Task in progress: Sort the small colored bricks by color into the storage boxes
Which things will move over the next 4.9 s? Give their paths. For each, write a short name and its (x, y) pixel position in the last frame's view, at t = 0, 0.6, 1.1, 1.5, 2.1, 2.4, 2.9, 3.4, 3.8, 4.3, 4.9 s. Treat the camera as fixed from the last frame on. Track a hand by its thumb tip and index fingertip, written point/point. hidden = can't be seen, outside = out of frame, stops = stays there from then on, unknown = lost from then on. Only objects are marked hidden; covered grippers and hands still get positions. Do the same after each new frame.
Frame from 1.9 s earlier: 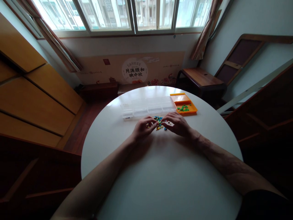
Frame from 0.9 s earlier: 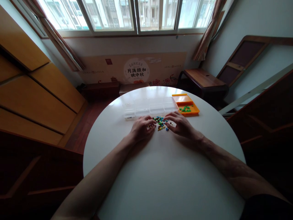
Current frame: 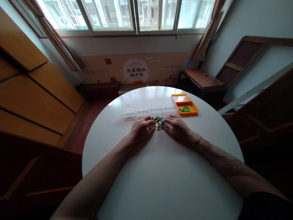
small green brick: hidden hidden hidden (160, 124) (160, 125) (163, 123) (186, 107) hidden hidden hidden hidden
left hand: (155, 126)/(155, 126) (155, 126)/(156, 126) (155, 126)/(156, 126) (158, 128)/(157, 127) (159, 127)/(158, 128) (158, 126)/(157, 127) (156, 126)/(157, 125) (159, 132)/(160, 129) (156, 128)/(157, 128) (158, 130)/(159, 129) (157, 128)/(158, 127)
right hand: (163, 127)/(162, 126) (162, 128)/(160, 127) (163, 128)/(161, 127) (163, 127)/(162, 126) (162, 129)/(160, 128) (164, 124)/(164, 124) (187, 106)/(188, 106) (163, 130)/(161, 129) stops

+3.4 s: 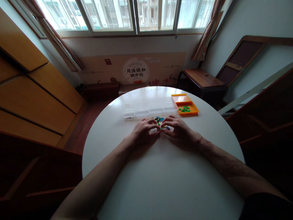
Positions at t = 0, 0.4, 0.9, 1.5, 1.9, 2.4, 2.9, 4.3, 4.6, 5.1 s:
small green brick: hidden hidden hidden hidden (160, 126) (161, 125) (184, 106) hidden hidden hidden
left hand: (159, 132)/(160, 130) (156, 128)/(158, 129) (159, 130)/(159, 129) (157, 128)/(158, 128) (157, 128)/(158, 127) (157, 128)/(157, 128) (158, 126)/(158, 125) (156, 125)/(156, 126) (159, 126)/(159, 127) (163, 130)/(161, 130)
right hand: (163, 131)/(161, 130) (163, 129)/(160, 129) (162, 129)/(161, 129) (163, 129)/(161, 128) (162, 129)/(161, 128) (163, 128)/(162, 128) (184, 107)/(183, 107) (164, 127)/(162, 126) (162, 130)/(161, 128) (161, 132)/(162, 129)

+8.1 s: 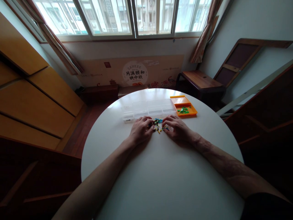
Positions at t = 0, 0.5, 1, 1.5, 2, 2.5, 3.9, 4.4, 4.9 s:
left hand: (153, 126)/(154, 123) (154, 127)/(155, 125) (154, 127)/(156, 123) (154, 126)/(155, 123) (154, 126)/(155, 123) (152, 126)/(154, 126) (156, 127)/(155, 127) (160, 130)/(159, 130) (160, 130)/(158, 131)
right hand: (165, 129)/(163, 128) (164, 129)/(163, 130) (165, 130)/(163, 130) (165, 130)/(163, 129) (164, 128)/(163, 129) (177, 111)/(178, 112) (163, 129)/(161, 125) (162, 131)/(162, 129) (163, 130)/(161, 131)

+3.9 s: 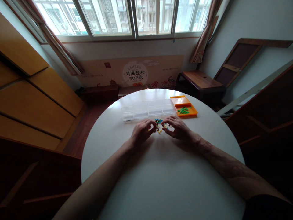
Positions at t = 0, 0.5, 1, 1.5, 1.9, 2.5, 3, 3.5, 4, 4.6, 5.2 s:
small green brick: (156, 126) (161, 129) (160, 129) (185, 108) hidden hidden hidden hidden hidden hidden hidden
small green brick: hidden hidden hidden hidden hidden hidden hidden (153, 126) (160, 129) (163, 126) (181, 111)
right hand: (163, 129)/(162, 126) (163, 131)/(162, 129) (163, 131)/(162, 131) (186, 107)/(186, 108) (178, 112)/(178, 111) (168, 123)/(166, 122) (168, 123)/(166, 122) (167, 123)/(165, 123) (162, 131)/(162, 130) (164, 127)/(164, 128) (182, 110)/(182, 110)

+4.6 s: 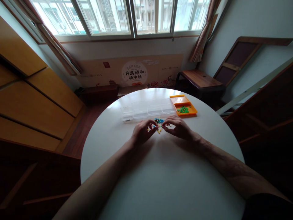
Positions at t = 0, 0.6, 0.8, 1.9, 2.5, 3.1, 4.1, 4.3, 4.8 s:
small green brick: (162, 125) (180, 110) hidden hidden hidden hidden hidden hidden hidden
small green brick: hidden hidden hidden (158, 127) (160, 128) (182, 108) hidden hidden hidden
right hand: (163, 127)/(163, 128) (181, 109)/(181, 110) (179, 111)/(179, 111) (162, 130)/(161, 129) (163, 130)/(161, 130) (182, 108)/(183, 108) (176, 113)/(175, 114) stops

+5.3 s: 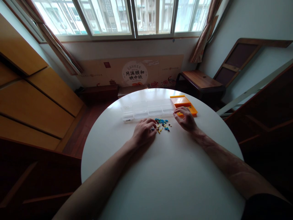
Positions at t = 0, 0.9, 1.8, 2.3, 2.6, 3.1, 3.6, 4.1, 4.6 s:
small green brick: hidden (159, 127) (166, 120) (185, 108) hidden hidden hidden hidden hidden
small green brick: hidden hidden hidden hidden hidden hidden hidden (166, 126) (180, 109)
left hand: (156, 129)/(156, 130) (160, 129)/(156, 129) (157, 126)/(154, 124) stops
right hand: (175, 114)/(175, 115) (162, 130)/(161, 129) (167, 121)/(167, 122) (185, 108)/(186, 108) (180, 111)/(179, 111) (169, 128)/(168, 129) (167, 126)/(168, 127) (167, 128)/(167, 128) (181, 109)/(180, 110)

